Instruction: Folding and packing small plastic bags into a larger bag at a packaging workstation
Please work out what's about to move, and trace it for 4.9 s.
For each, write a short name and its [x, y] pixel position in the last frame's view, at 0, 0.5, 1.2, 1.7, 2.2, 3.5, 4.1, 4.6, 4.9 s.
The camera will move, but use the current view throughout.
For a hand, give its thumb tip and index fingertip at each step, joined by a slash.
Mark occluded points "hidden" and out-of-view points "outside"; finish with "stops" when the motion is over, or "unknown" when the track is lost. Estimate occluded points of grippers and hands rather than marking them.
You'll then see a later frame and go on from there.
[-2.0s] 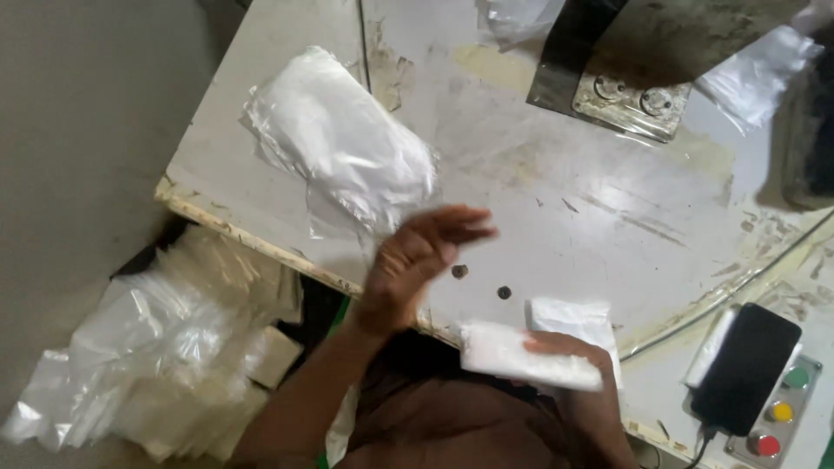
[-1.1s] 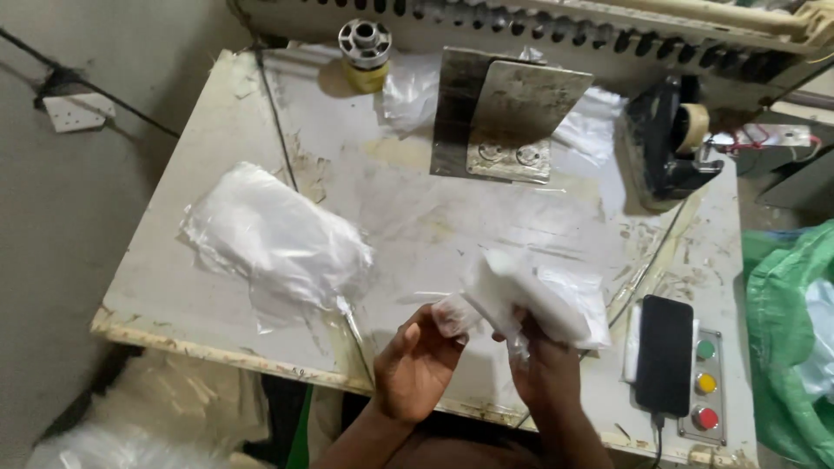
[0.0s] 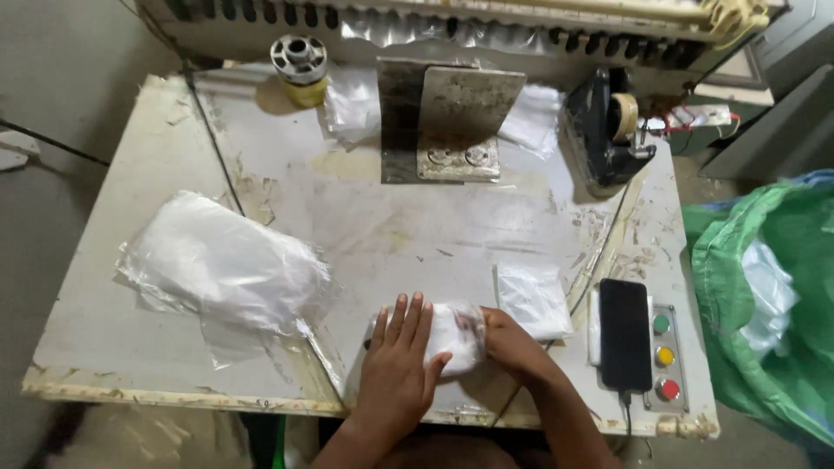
folded white plastic bag bundle: [437, 339] [436, 318] [440, 346] [457, 411] [472, 340] [528, 378] [558, 340] hidden hidden
square white packet of plastic bags: [532, 300] [532, 300] [532, 300] [532, 300] [532, 300] [532, 300] [556, 323] hidden hidden
single clear plastic bag: [437, 339] [436, 318] [440, 341] [457, 411] [472, 340] [528, 378] [558, 340] hidden hidden
left hand: [449, 354]/[431, 304] [449, 339]/[432, 290] [448, 352]/[416, 299] [455, 389]/[446, 374] [443, 312]/[460, 296] [523, 359]/[536, 352] [550, 316]/[546, 265] [477, 299]/[480, 282] [468, 306]/[473, 289]
right hand: [447, 314]/[449, 334] [441, 347]/[448, 296] [453, 349]/[457, 308] [467, 387]/[458, 373] [518, 271]/[517, 237] [525, 367]/[552, 351] [565, 338]/[584, 315] [755, 268]/[789, 258] [570, 139]/[562, 152]

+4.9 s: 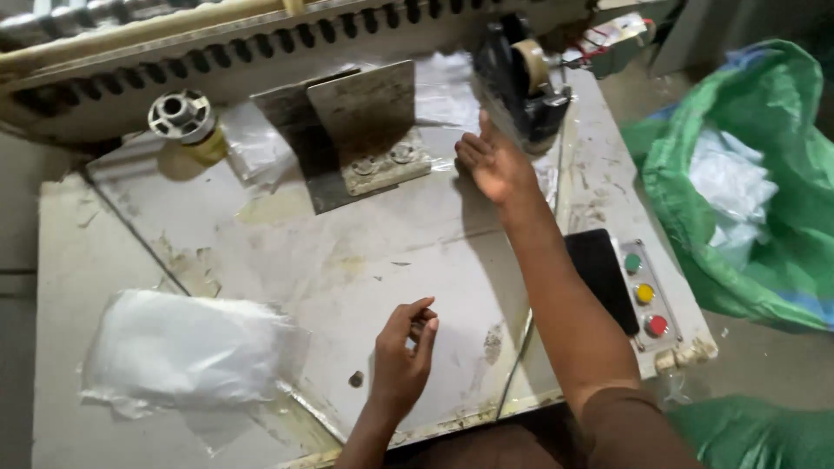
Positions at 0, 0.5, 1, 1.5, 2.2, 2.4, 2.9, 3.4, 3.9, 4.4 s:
stack of small translucent plastic bags: [443, 94] [453, 88] [516, 94] [589, 254] [366, 428] [346, 409] [330, 377] [324, 332] [417, 341] [468, 444]
stack of small translucent plastic bags: [258, 143] [258, 143] [461, 88] [472, 178] [470, 302] [474, 332] [493, 308] [501, 244] stops
left hand: [433, 324]/[433, 304] [437, 317]/[440, 301] [445, 331]/[446, 319] [566, 235]/[551, 244] [364, 417]/[354, 416] [351, 396]/[354, 392] [336, 379]/[332, 382] [304, 347]/[316, 337] [412, 318]/[405, 316] [425, 462]/[448, 468]
right hand: [484, 118]/[484, 130] [421, 61]/[424, 68] [496, 109]/[502, 102] [576, 262]/[570, 259] [449, 374]/[424, 323] [445, 347]/[459, 339] [470, 311]/[474, 309] [480, 204]/[515, 188] [414, 348]/[426, 327] outside/[484, 452]

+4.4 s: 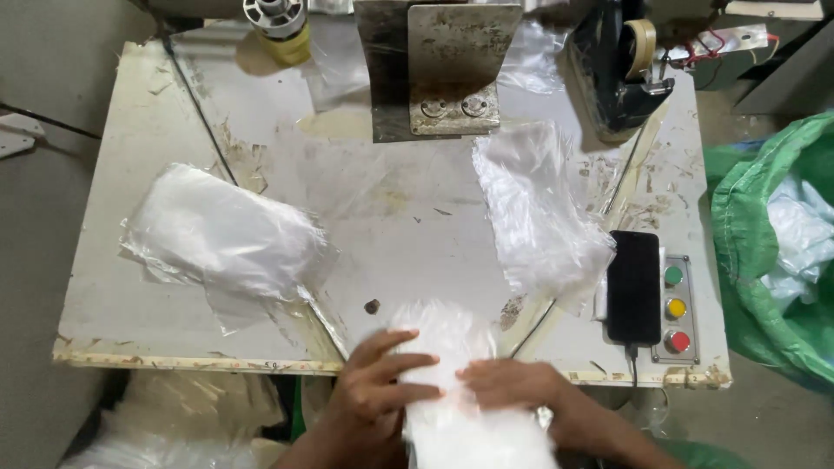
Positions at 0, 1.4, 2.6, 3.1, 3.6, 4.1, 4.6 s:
stack of small translucent plastic bags: [456, 384] [442, 311] [430, 268] [424, 267] [418, 294] [439, 301] [437, 288]
single clear plastic bag: hidden hidden [377, 299] [413, 264] [418, 294] [444, 300] [437, 288]
left hand: [413, 386]/[433, 397] [424, 310]/[434, 290] [352, 325]/[367, 304] [416, 318]/[424, 296] [451, 355]/[458, 337] [440, 326]/[412, 272] [423, 305]/[412, 262]
right hand: [490, 435]/[469, 395] [471, 335]/[472, 325] [433, 305]/[428, 296] [436, 303]/[438, 272] [457, 315]/[453, 312] [484, 268]/[480, 244] [433, 305]/[439, 248]

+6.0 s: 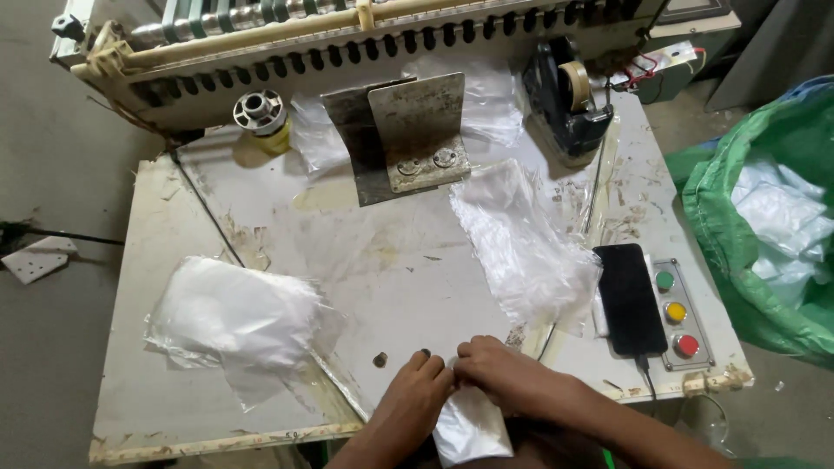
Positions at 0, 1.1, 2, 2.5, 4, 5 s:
stack of small translucent plastic bags: [469, 419] [433, 323] [486, 332] [484, 348] stops
stack of small translucent plastic bags: [521, 245] [521, 245] [521, 245] [516, 244] [420, 272] [453, 456]
single clear plastic bag: [469, 419] [434, 323] [488, 330] [487, 348] hidden hidden
left hand: [455, 382]/[449, 386] [432, 356]/[440, 337] [484, 345]/[495, 328] [462, 258]/[452, 245] [414, 331]/[396, 316] outside/[422, 435]
right hand: [472, 385]/[463, 386] [593, 84]/[582, 104] [499, 346]/[518, 338] [509, 235]/[541, 204] [448, 349]/[443, 286] [471, 442]/[443, 446]

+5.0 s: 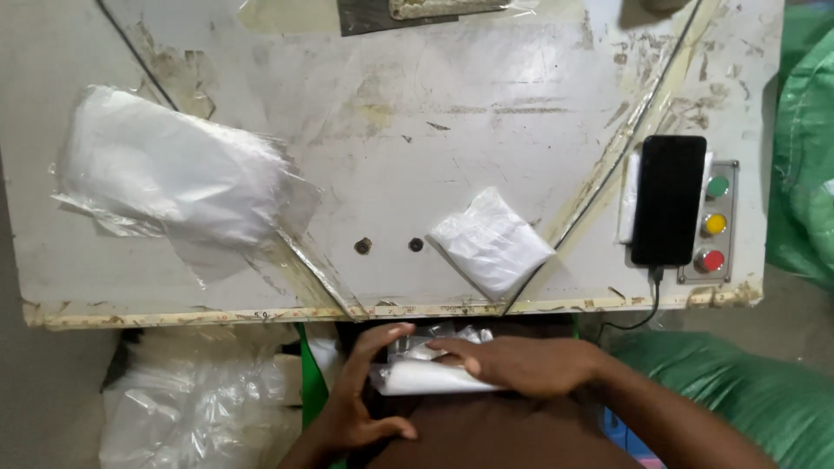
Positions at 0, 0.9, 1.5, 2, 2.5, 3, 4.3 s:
stack of small translucent plastic bags: [437, 365] [451, 280] [421, 178] [428, 295] [433, 265] [423, 285] [407, 227]
single clear plastic bag: hidden hidden [176, 213] [270, 247] [375, 235] [393, 238] [410, 224]
left hand: [411, 415]/[404, 343] [307, 298]/[266, 238] [214, 225]/[229, 219] [332, 270]/[319, 268] [372, 283]/[367, 230] [349, 245]/[365, 239] [478, 321]/[487, 304]
right hand: [463, 364]/[425, 351] [454, 280]/[447, 270] [405, 203]/[420, 180] [422, 287]/[408, 240] [484, 276]/[469, 255] [461, 291]/[452, 273] [458, 244]/[456, 248]

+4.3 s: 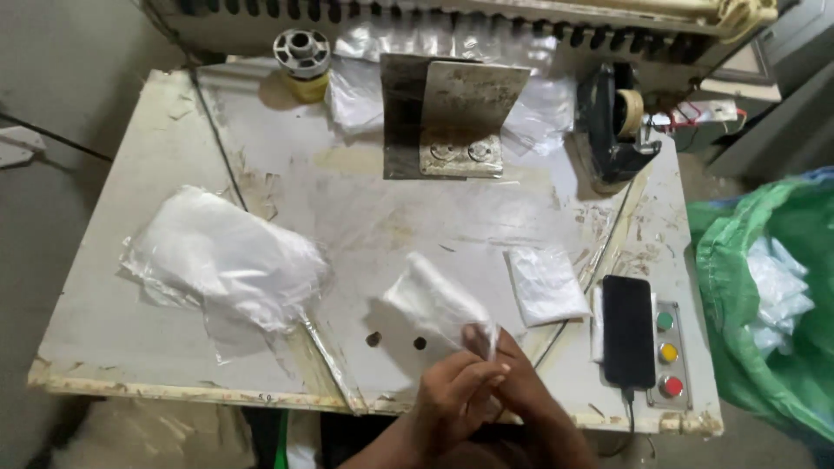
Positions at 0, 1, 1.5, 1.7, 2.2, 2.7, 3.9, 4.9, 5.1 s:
stack of small translucent plastic bags: [547, 285] [547, 285] [547, 285] [547, 285] [547, 285] [547, 285] [547, 285] [540, 314] [691, 265]
stack of small translucent plastic bags: [439, 302] [442, 312] [444, 334] [447, 333] [457, 407] [460, 356] [494, 299] [537, 326] [688, 272]
single clear plastic bag: [439, 302] [442, 312] [444, 329] [447, 328] [457, 407] [460, 356] [494, 299] [537, 326] [688, 272]
left hand: [494, 382]/[503, 369] [449, 331]/[452, 282] [451, 333]/[420, 272] [449, 335]/[440, 297] [454, 379]/[452, 349] [459, 333]/[454, 333] [512, 336]/[514, 327] [563, 311]/[541, 295] [544, 290]/[538, 247]
right hand: [471, 330]/[466, 336] [428, 363]/[449, 301] [464, 337]/[470, 298] [464, 329]/[461, 292] [459, 375]/[461, 374] [481, 331]/[478, 311] [534, 305]/[538, 291] [560, 326]/[557, 301] [745, 309]/[730, 298]

